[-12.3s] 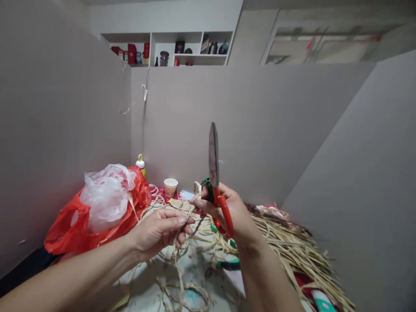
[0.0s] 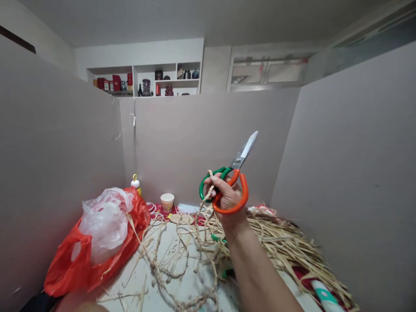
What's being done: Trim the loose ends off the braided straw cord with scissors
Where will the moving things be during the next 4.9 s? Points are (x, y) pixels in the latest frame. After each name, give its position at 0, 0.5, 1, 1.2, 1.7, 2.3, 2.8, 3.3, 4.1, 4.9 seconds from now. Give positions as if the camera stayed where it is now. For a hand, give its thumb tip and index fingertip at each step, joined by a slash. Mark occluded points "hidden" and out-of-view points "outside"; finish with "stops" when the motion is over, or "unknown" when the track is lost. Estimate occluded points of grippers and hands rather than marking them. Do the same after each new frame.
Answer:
scissors with red and green handles: (234, 170) (264, 173) (264, 174) (251, 177) (240, 178) (210, 189) (203, 225) (218, 252) (219, 260) (220, 263)
braided straw cord: (185, 277) (207, 279) (224, 282) (218, 268) (207, 279) (190, 273) (185, 277) (187, 283) (186, 291) (187, 289)
right hand: (212, 176)/(216, 179) (241, 181)/(241, 185) (240, 187)/(240, 188) (232, 189)/(232, 189) (221, 189)/(224, 188) (201, 193)/(207, 199) (202, 233)/(204, 229) (221, 265)/(228, 260) (222, 273)/(232, 271) (223, 276)/(234, 276)

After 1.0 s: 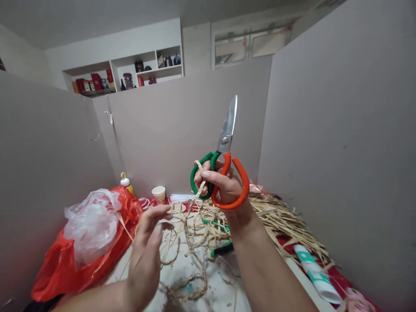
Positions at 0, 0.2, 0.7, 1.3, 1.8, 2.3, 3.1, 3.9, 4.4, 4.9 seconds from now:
scissors with red and green handles: (223, 154) (216, 159) (212, 162) (190, 178) (189, 213) (206, 236) (207, 243) (209, 246) (185, 203) (194, 196)
braided straw cord: (187, 264) (190, 252) (184, 263) (173, 260) (174, 264) (174, 269) (174, 276) (175, 275) (174, 273) (171, 277)
left hand: (171, 219)/(178, 211) (183, 218)/(199, 223) (191, 230)/(196, 236) (170, 217)/(168, 219) (162, 222)/(160, 220) (168, 227)/(167, 226) (170, 230)/(168, 230) (171, 232)/(169, 233) (170, 226)/(169, 225) (172, 230)/(174, 228)
right hand: (202, 172)/(205, 172) (199, 174)/(202, 174) (195, 175)/(200, 174) (182, 183)/(189, 187) (188, 221)/(191, 217) (208, 248)/(215, 242) (209, 254)/(219, 251) (211, 257)/(222, 256) (175, 219)/(185, 218) (181, 207)/(190, 207)

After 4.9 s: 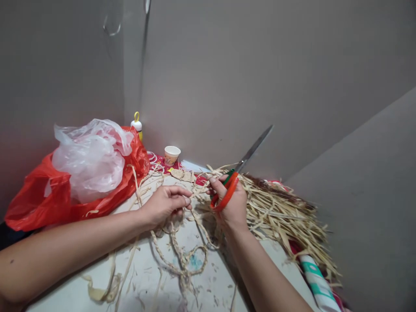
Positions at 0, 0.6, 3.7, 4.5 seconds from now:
scissors with red and green handles: (237, 171) (348, 170) (319, 155) (293, 155)
braided straw cord: (181, 245) (212, 213) (233, 226) (216, 248)
left hand: (194, 200)/(193, 196) (191, 199)/(189, 203) (280, 224)/(296, 207) (224, 217)/(217, 211)
right hand: (211, 177)/(220, 179) (282, 165)/(296, 173) (262, 168)/(266, 172) (252, 170)/(259, 171)

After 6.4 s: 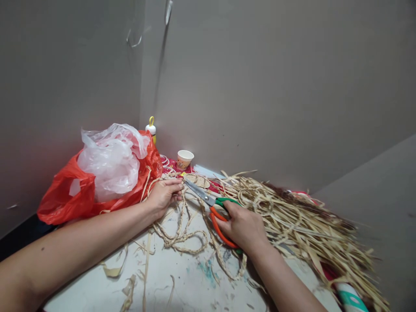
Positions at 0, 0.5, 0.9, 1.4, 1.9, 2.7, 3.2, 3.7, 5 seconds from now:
scissors with red and green handles: (213, 202) (212, 204) (213, 205) (218, 205) (218, 204) (215, 204) (214, 206) (218, 204) (225, 202)
right hand: (212, 213)/(224, 212) (211, 214)/(225, 216) (210, 214)/(222, 215) (214, 213)/(223, 211) (214, 214)/(222, 208) (214, 215)/(225, 211) (213, 214)/(226, 216) (219, 214)/(224, 211) (219, 207)/(227, 207)

